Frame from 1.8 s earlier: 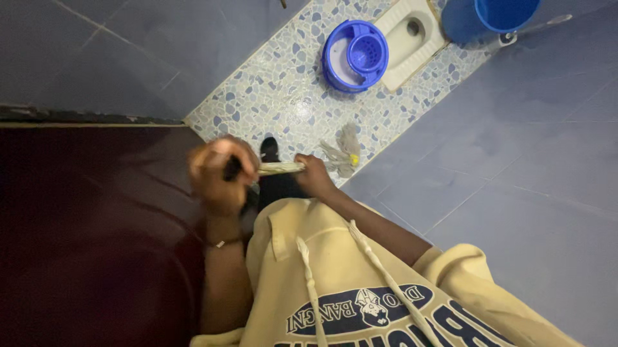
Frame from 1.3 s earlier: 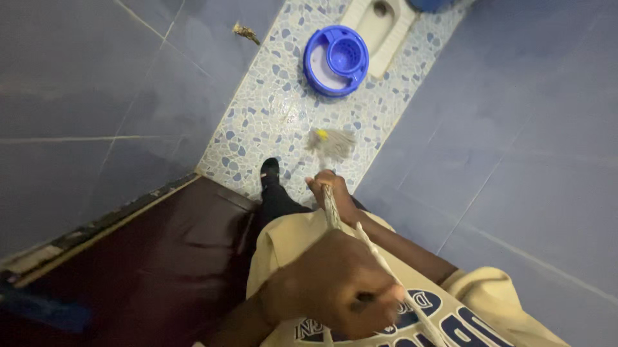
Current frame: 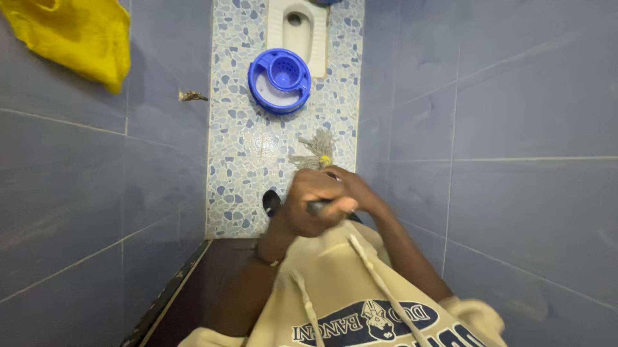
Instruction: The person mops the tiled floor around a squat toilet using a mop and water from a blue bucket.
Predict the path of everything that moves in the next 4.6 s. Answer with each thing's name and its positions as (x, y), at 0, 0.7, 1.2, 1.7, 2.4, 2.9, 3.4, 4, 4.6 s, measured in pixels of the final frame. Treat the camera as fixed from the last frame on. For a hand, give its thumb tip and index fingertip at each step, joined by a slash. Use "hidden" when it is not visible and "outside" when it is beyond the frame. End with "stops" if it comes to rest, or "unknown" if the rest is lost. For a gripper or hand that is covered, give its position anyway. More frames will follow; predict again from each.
long-handled string mop: (324, 166) (377, 163) (447, 147) (458, 147) (384, 150) (316, 136) (326, 139) (389, 145) (297, 139)
left hand: (350, 205)/(333, 210) (399, 190)/(393, 184) (435, 156)/(427, 159) (437, 158)/(433, 158) (384, 166)/(378, 169) (320, 146)/(317, 146) (330, 158)/(330, 158) (388, 155)/(385, 154) (297, 142)/(291, 144)
right hand: (327, 202)/(321, 170) (403, 191)/(413, 202) (518, 123)/(513, 151) (543, 142)/(526, 165) (500, 142)/(487, 177) (401, 145)/(399, 172) (379, 142)/(384, 182) (527, 145)/(520, 181) (367, 152)/(369, 181)

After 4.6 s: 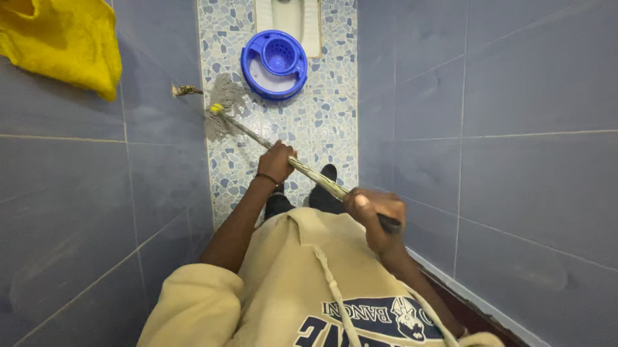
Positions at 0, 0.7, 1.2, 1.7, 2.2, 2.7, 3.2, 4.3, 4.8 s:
long-handled string mop: (294, 162) (372, 164) (359, 168) (293, 175) (337, 176) (357, 174) (311, 172) (307, 186) (327, 195)
left hand: (296, 154)/(291, 156) (376, 167)/(377, 160) (352, 172)/(348, 169) (298, 171)/(296, 172) (349, 175)/(344, 174) (358, 175)/(357, 174) (315, 174)/(315, 162) outside (347, 181)/(355, 172)
right hand: (361, 195)/(366, 221) (386, 197)/(391, 215) (490, 180)/(483, 209) (355, 207)/(364, 232) (323, 227)/(342, 245) (457, 203)/(454, 237) (394, 207)/(389, 229) (357, 200)/(358, 225) (359, 206)/(356, 226)

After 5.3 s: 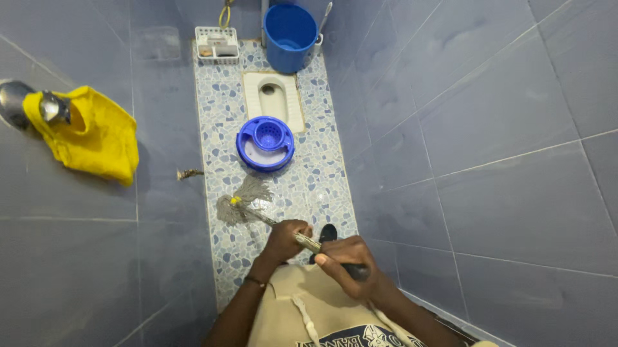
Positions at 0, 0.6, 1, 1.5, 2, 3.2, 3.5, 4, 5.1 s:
long-handled string mop: (301, 239) (344, 226) (370, 207) (348, 209) (312, 202) (387, 83) (379, 75) (346, 43) (309, 47)
left hand: (314, 230)/(307, 236) (349, 230)/(345, 229) (375, 212)/(372, 210) (348, 215)/(347, 216) (312, 208)/(308, 207) (382, 99)/(378, 99) (374, 98)/(367, 99) (349, 62)/(344, 67) (321, 55)/(322, 50)
right hand: (320, 260)/(342, 274) (336, 259)/(356, 271) (390, 207)/(392, 228) (401, 200)/(398, 213) (396, 195)/(396, 212) (585, 15)/(572, 56) outside/(522, 28) outside/(377, 21) (303, 42)/(307, 58)

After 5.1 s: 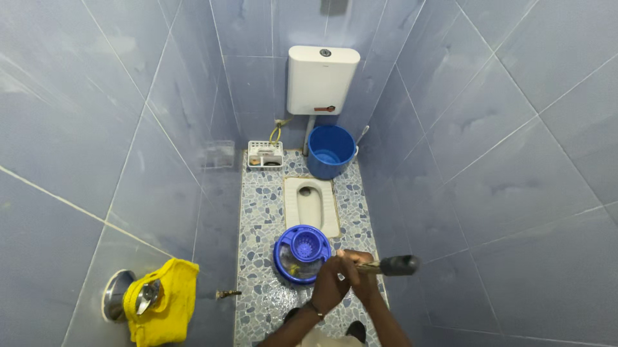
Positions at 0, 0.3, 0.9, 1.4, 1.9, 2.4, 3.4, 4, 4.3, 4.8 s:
long-handled string mop: (344, 265) (335, 276) (359, 280) (372, 291) (404, 289) (394, 289) (366, 220) (367, 209) (367, 219) (367, 232)
left hand: (359, 278)/(359, 270) (349, 270)/(344, 270) (363, 284)/(357, 279) (380, 298)/(372, 297) (419, 290)/(411, 292) (391, 296)/(385, 297) (375, 220)/(360, 230) (369, 214)/(365, 220) (364, 223)/(364, 221) (378, 232)/(370, 235)
right hand: (337, 260)/(342, 272) (330, 265)/(339, 279) (361, 267)/(366, 288) (544, 314)/(531, 341) (607, 333)/outside (532, 326)/(527, 345) (399, 185)/(399, 210) (400, 156)/(404, 181) (394, 164)/(398, 191) (382, 202)/(388, 224)

